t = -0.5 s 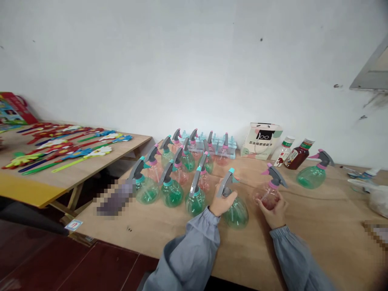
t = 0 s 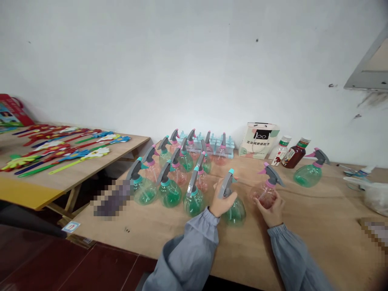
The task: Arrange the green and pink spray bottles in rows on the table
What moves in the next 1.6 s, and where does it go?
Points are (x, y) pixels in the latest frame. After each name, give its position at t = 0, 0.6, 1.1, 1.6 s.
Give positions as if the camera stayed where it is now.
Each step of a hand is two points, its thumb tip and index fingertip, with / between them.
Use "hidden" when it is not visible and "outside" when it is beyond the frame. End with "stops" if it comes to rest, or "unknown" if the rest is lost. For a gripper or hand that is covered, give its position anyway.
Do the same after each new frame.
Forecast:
green spray bottle with teal collar: (232, 205) (229, 198) (228, 189) (222, 165)
left hand: (233, 192)/(237, 181) (232, 185)/(234, 176) (235, 177)/(228, 168) (227, 157)/(221, 153)

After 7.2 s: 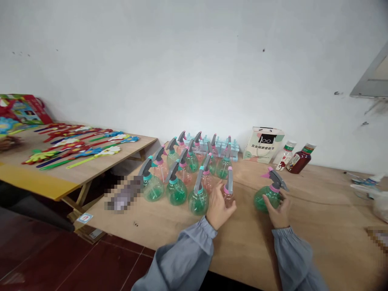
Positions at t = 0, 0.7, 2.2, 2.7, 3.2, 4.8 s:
pink spray bottle: (227, 196) (226, 179) (224, 182) (226, 180) (227, 182) hidden
green spray bottle with pink collar: hidden (266, 199) (243, 209) (251, 202) hidden hidden
left hand: (232, 200)/(224, 181) (231, 182)/(222, 170) (241, 205)/(239, 186) (234, 187)/(220, 170) (230, 190)/(221, 174) unknown

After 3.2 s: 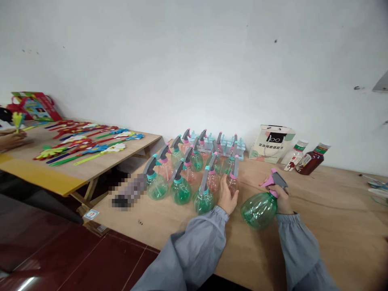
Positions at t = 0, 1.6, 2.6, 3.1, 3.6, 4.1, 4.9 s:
pink spray bottle: (232, 183) hidden (231, 186) (234, 188) (234, 187) (249, 197) (258, 203)

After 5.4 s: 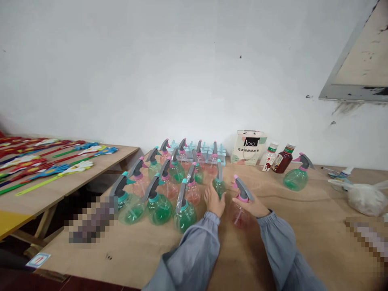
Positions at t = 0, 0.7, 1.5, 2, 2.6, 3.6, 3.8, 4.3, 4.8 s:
green spray bottle with teal collar: (219, 185) (216, 199) stops
pink spray bottle: (241, 210) (240, 208) (236, 200) (236, 202) (235, 200) (235, 199) (236, 199) (237, 199) (245, 197)
left hand: (222, 193)/(212, 180) (220, 208)/(208, 189) (218, 210)/(206, 190) stops
right hand: (234, 198)/(232, 182) (240, 185)/(233, 181) (235, 181)/(229, 179) (234, 181)/(232, 183) (234, 181)/(228, 178) (236, 179)/(238, 179) (235, 180)/(234, 177) (237, 179)/(235, 174) (245, 175)/(244, 176)

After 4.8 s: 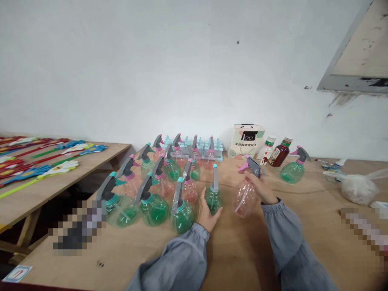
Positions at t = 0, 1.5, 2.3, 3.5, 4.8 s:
green spray bottle with teal collar: (213, 196) (215, 199) (231, 202) (245, 225) (240, 225)
pink spray bottle: (246, 195) (319, 188) stops
pink spray bottle: (210, 158) (210, 158) (210, 158) (224, 177) (214, 203)
left hand: (218, 208)/(204, 188) (221, 209)/(207, 189) (227, 215)/(221, 197) (228, 177)/(221, 169) (218, 208)/(204, 188)
right hand: (244, 171)/(243, 172) (305, 188)/(337, 193) (228, 195)/(231, 176) (248, 192)/(237, 187) (244, 191)/(237, 191)

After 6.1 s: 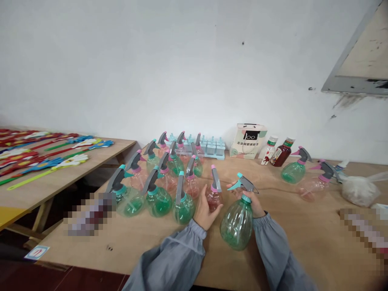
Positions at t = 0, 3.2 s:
green spray bottle with teal collar: (238, 220) (334, 206)
right hand: (242, 190)/(234, 184) (322, 209)/(340, 206)

